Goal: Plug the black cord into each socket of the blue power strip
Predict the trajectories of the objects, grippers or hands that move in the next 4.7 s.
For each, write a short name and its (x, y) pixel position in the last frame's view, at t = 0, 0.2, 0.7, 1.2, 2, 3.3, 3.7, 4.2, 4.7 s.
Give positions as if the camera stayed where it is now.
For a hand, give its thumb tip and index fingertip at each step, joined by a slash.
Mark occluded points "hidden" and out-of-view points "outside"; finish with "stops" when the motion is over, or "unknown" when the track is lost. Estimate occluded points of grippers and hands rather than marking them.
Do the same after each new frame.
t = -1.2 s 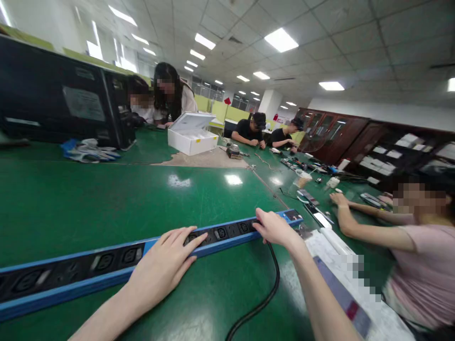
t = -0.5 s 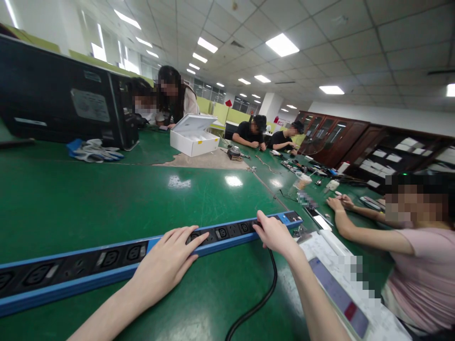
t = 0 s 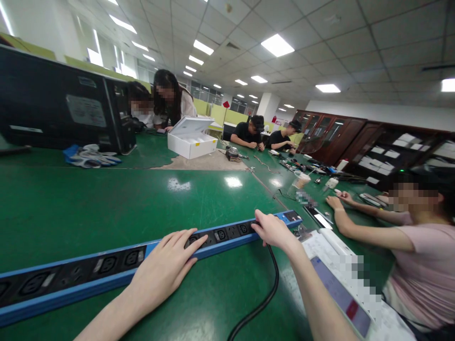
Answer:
black power cord with plug: (276, 282) (275, 283) (276, 282) (289, 274) (298, 281) (297, 284) (300, 281) stops
right hand: (253, 225)/(257, 224) (254, 223)/(258, 223) (254, 224)/(258, 222) (287, 206)/(285, 207) (289, 218)/(287, 217) (280, 217)/(280, 217) stops

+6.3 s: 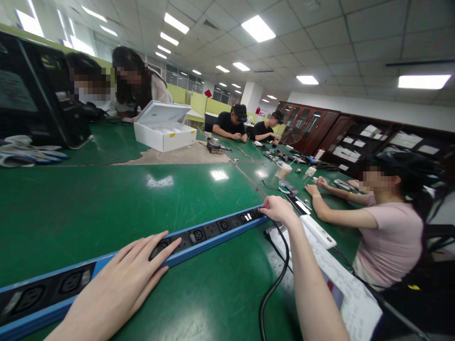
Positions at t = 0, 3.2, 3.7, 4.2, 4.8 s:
right hand: (263, 210)/(266, 209) (274, 207)/(274, 205) (270, 207)/(271, 205) stops

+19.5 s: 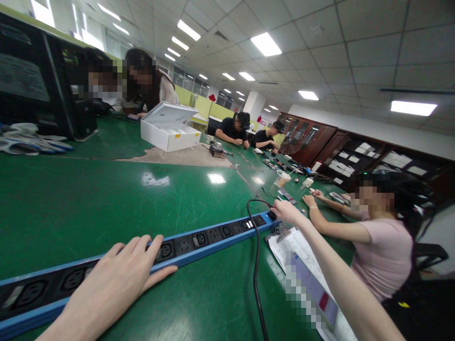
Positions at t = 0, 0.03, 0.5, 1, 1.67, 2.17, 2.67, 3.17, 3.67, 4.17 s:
black power cord with plug: (258, 240) (258, 240) (255, 242) (260, 241) (266, 238) stops
left hand: (169, 268)/(164, 240) (169, 269)/(164, 240) (167, 268)/(165, 241) (152, 266)/(168, 244) unknown
right hand: (272, 208)/(276, 209) (272, 208)/(276, 209) (282, 210)/(283, 211) (285, 211)/(287, 211) (279, 205)/(284, 208) (281, 205)/(285, 208) (277, 209)/(281, 210) stops

